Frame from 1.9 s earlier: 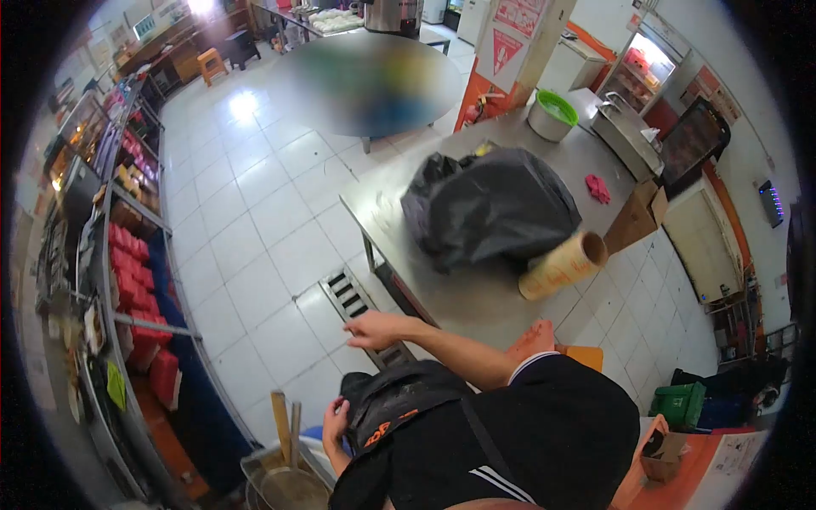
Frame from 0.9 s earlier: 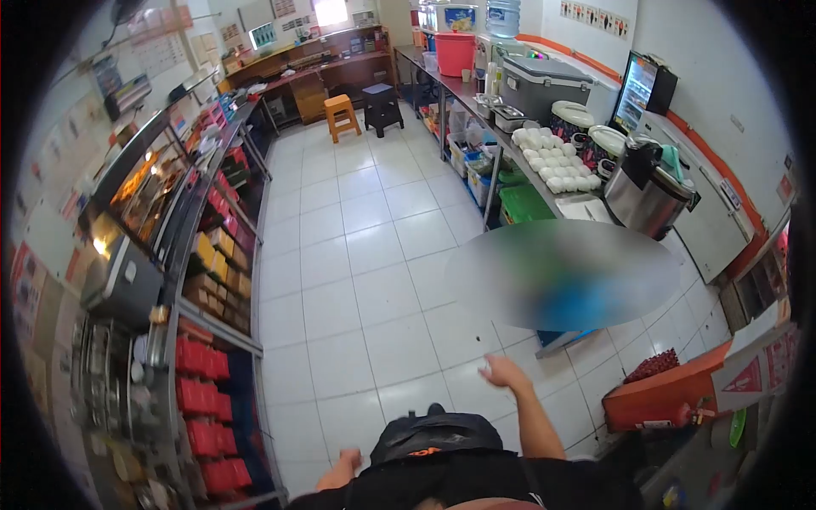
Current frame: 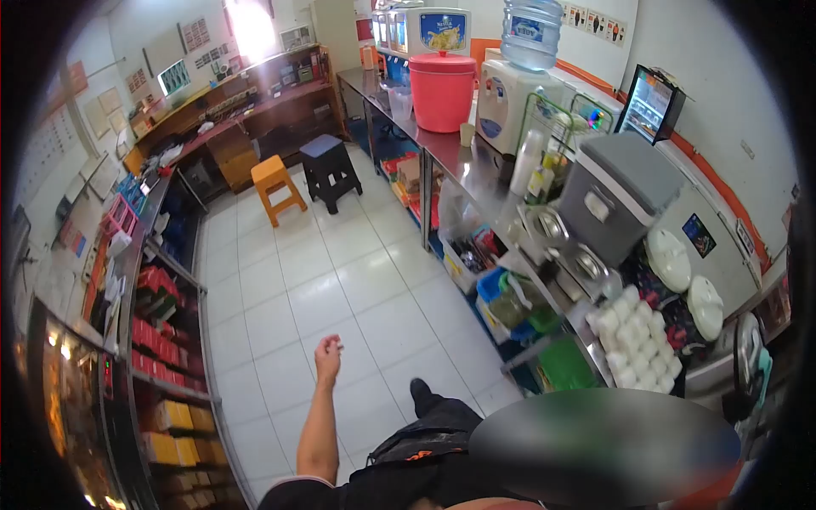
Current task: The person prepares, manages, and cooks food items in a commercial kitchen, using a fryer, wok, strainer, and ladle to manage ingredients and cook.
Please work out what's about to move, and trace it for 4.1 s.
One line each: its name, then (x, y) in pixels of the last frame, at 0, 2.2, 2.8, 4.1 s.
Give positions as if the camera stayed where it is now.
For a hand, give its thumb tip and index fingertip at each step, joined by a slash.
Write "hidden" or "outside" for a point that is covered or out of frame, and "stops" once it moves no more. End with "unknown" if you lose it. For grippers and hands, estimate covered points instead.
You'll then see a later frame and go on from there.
metal scoop: hidden (446, 96) (446, 96) (426, 44)
left hand: (335, 344)/(340, 342) (390, 64)/(394, 61) (425, 62)/(435, 60) (428, 63)/(436, 62)
right hand: (500, 465)/(500, 469) (416, 9)/(422, 4) (442, 67)/(445, 67) (436, 47)/(437, 48)

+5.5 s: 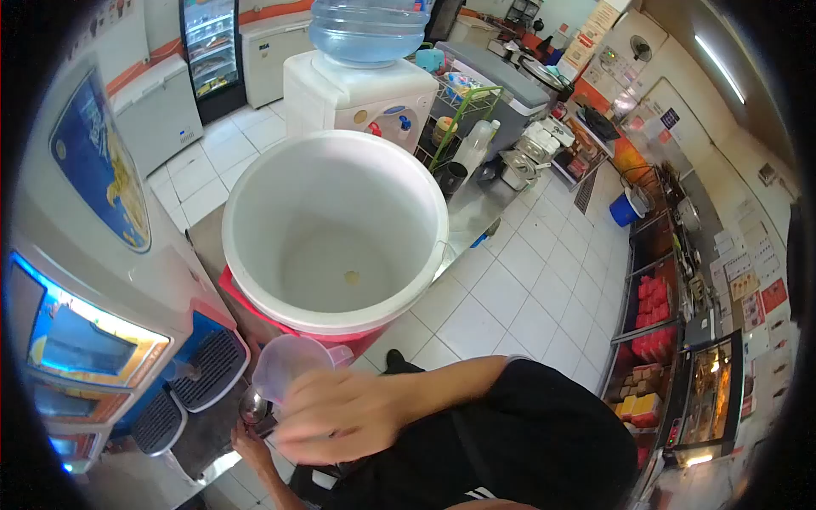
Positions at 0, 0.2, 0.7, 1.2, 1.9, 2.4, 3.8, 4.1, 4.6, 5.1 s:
red bucket with white interior: (334, 242) (334, 242) (348, 235) (328, 245) (520, 259) (612, 249) (617, 173) (618, 154) (615, 116) (603, 93)
metal scoop: (256, 412) (244, 396) hidden hidden hidden hidden hidden hidden hidden hidden
left hand: (246, 427)/(239, 418) (242, 418)/(230, 408) (257, 353)/(221, 331) (293, 306)/(271, 297) (506, 296)/(472, 282) (609, 232)/(592, 235) (641, 168)/(636, 165) (637, 152)/(632, 148) (625, 120)/(622, 118) (613, 91)/(610, 89)
right hand: (312, 451)/(293, 446) (458, 239)/(496, 216) (442, 215)/(435, 199) (433, 228)/(439, 223) (620, 281)/(608, 280) (657, 275)/(657, 275) (631, 209)/(623, 211) (632, 186)/(625, 185) (625, 133)/(622, 133) (614, 103)/(611, 104)

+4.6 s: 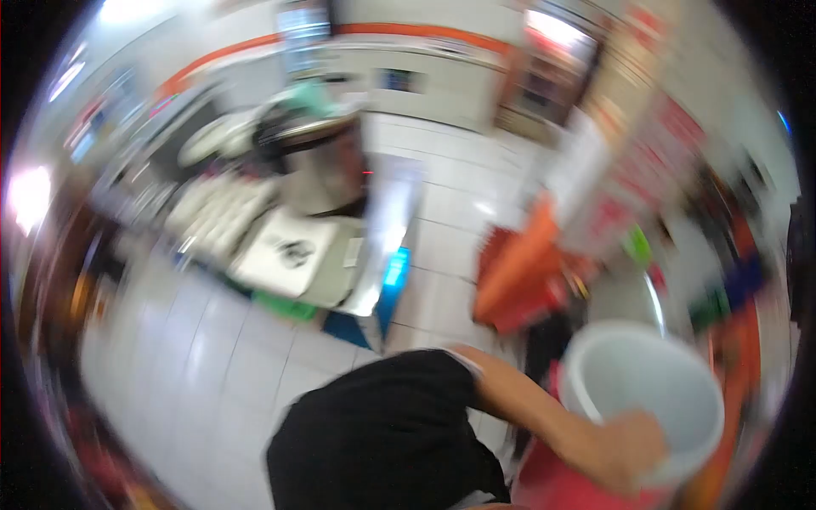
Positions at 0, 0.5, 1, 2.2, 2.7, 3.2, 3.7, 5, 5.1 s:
red bucket with white interior: (625, 418) (710, 309) (707, 277) (684, 255) (684, 258) (683, 256) (683, 257) (688, 257) (694, 257)
left hand: (631, 479)/(637, 459) (752, 318)/(748, 306) (736, 258)/(727, 249) (700, 213)/(689, 212) (697, 214)/(686, 213) (698, 212)/(687, 210) (699, 213)/(689, 212) (714, 220)/(705, 214) (724, 223)/(716, 219)
right hand: outside/(612, 495) (729, 374)/(721, 372) (737, 341)/(730, 337) (729, 288)/(721, 292) (730, 286)/(723, 291) (730, 286)/(724, 290) (729, 292)/(722, 293) (724, 311)/(715, 314) (724, 320)/(715, 323)

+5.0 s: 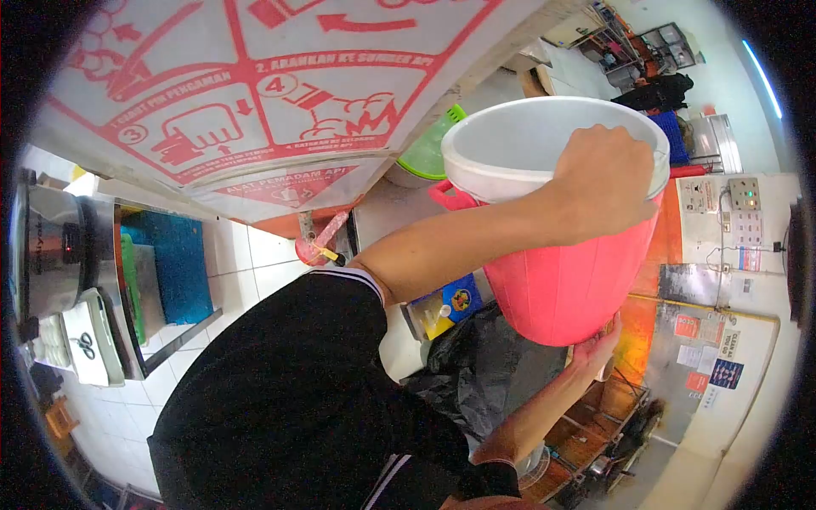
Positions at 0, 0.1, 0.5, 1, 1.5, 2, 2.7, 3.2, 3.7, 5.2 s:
red bucket with white interior: (556, 219) (569, 225) (598, 362) (344, 431) (120, 414) (81, 443) hidden hidden hidden hidden
left hand: (646, 210)/(622, 174) (671, 250)/(652, 217) outside outside unknown
right hand: (619, 312)/(604, 300) (615, 332)/(600, 317) (545, 475)/(551, 445) outside (162, 493)/(153, 472) unknown

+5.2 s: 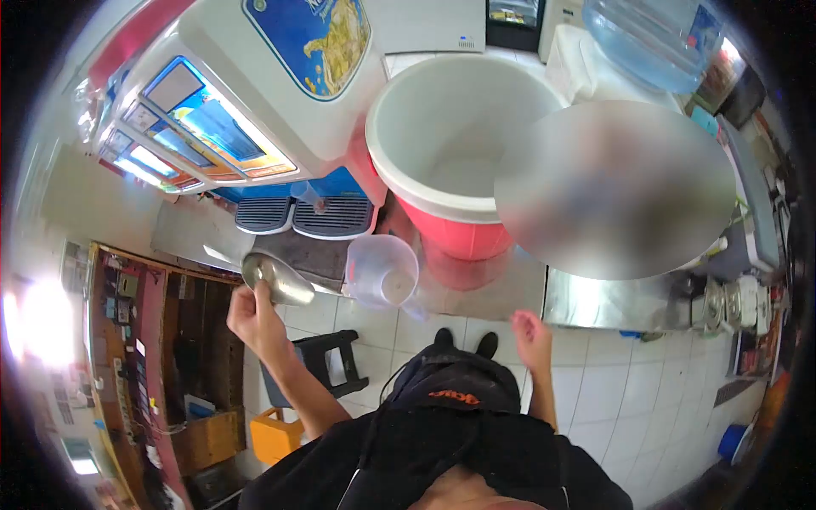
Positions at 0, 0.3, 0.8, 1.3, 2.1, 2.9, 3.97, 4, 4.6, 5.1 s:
red bucket lid: (134, 45) (134, 45) (134, 45) (184, 4) (483, 36) (625, 196) hidden hidden hidden hidden
metal scoop: (273, 277) (509, 87) hidden hidden hidden hidden hidden hidden hidden hidden
left hand: (268, 280)/(271, 280) (474, 83)/(468, 76) (449, 36)/(454, 11) outside outside (612, 162)/(618, 126) (735, 401)/(734, 399) (729, 394)/(728, 391) (723, 368)/(722, 364) (761, 408)/(760, 407)
right hand: (517, 319)/(517, 314) (528, 313)/(526, 307) (576, 327)/(576, 322) (558, 325)/(560, 320) (534, 320)/(537, 315) (610, 403)/(610, 398) (617, 464)/(614, 467) (620, 463)/(617, 466) (712, 450)/(711, 449) (699, 450)/(696, 453)

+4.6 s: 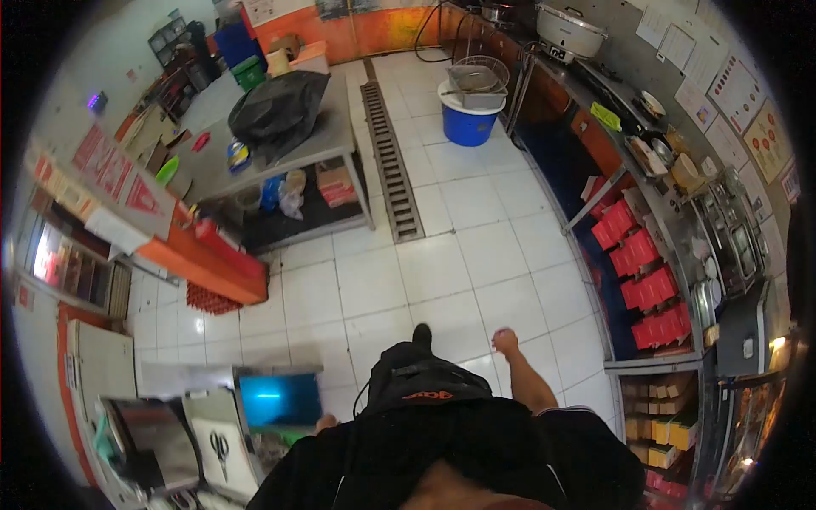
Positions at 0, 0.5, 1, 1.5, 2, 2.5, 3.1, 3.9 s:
left hand: (341, 418)/(337, 420) (398, 153)/(397, 156) (369, 163)/(368, 169) (368, 76)/(369, 79) (358, 86)/(358, 88) (371, 42)/(372, 43) outside outside
right hand: (494, 336)/(492, 335) (493, 293)/(498, 296) (461, 85)/(465, 84) (410, 75)/(417, 85) (400, 34)/(403, 38) (432, 25)/(432, 28) outside outside/(480, 3)

